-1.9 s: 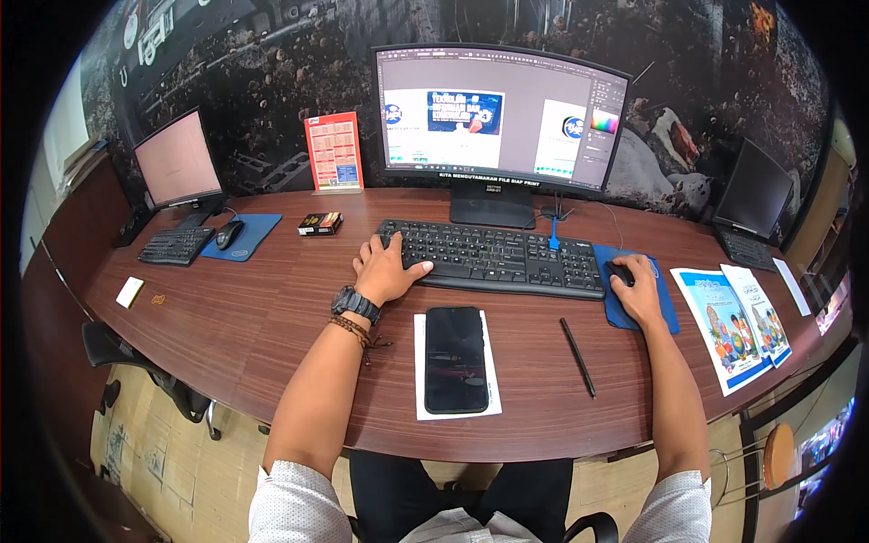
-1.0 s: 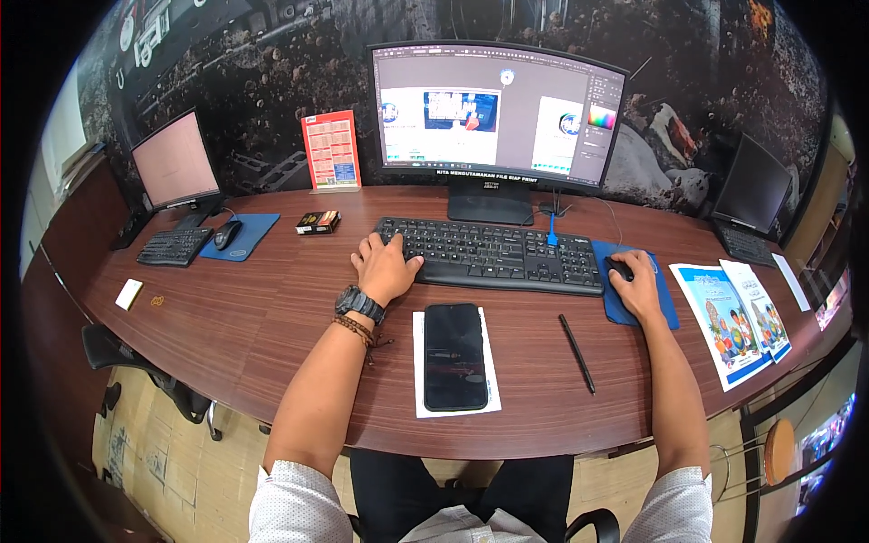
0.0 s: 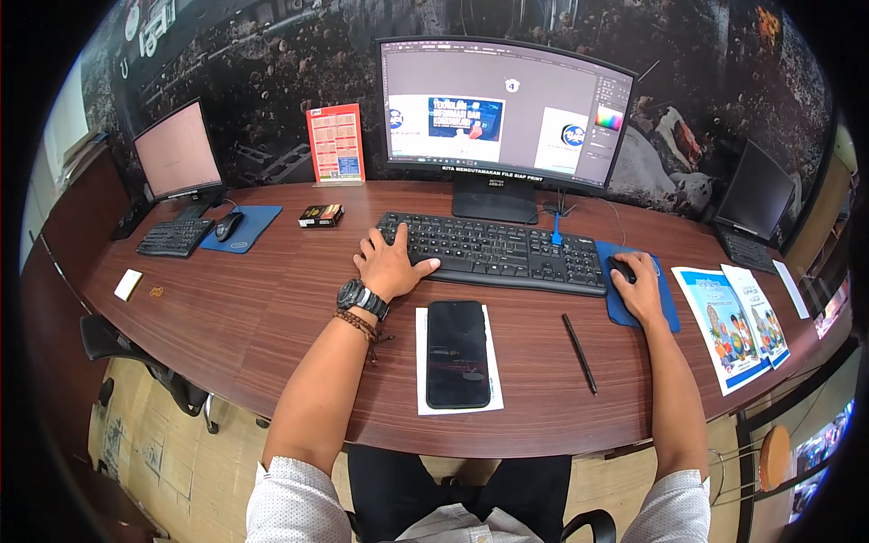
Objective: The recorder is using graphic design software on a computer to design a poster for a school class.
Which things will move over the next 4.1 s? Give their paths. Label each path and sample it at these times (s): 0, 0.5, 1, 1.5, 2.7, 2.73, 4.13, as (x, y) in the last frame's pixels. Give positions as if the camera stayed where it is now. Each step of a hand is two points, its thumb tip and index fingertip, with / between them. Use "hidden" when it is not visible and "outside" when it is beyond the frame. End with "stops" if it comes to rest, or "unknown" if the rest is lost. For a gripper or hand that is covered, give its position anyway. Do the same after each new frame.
left hand: (436, 265)/(399, 228) (436, 264)/(398, 229) (436, 264)/(397, 230) (432, 267)/(379, 243) (431, 266)/(382, 244) (432, 266)/(382, 242) (431, 268)/(382, 236)

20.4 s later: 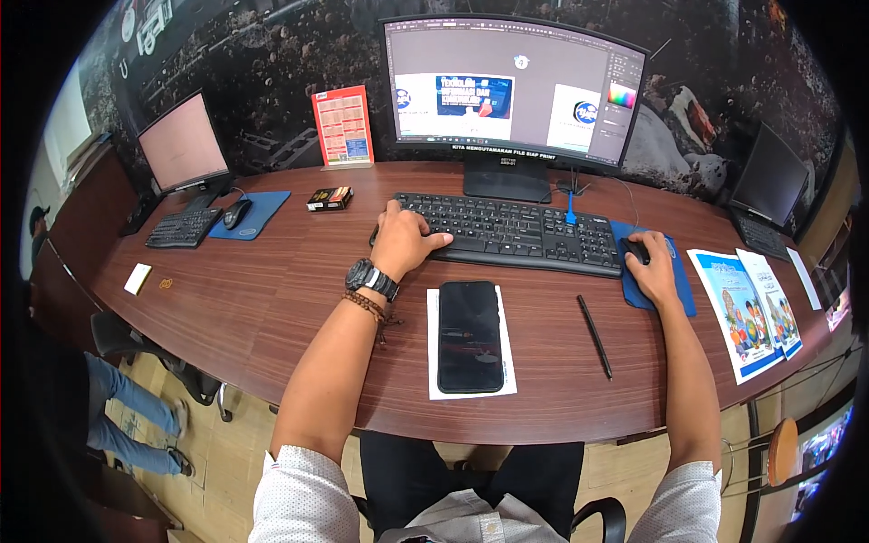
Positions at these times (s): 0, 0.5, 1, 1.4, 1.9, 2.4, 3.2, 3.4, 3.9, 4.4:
right hand: (632, 257)/(635, 239) (635, 258)/(635, 241) (633, 256)/(637, 238) (633, 256)/(633, 240) (633, 260)/(624, 257) (633, 257)/(625, 254) (634, 252)/(638, 239) stops

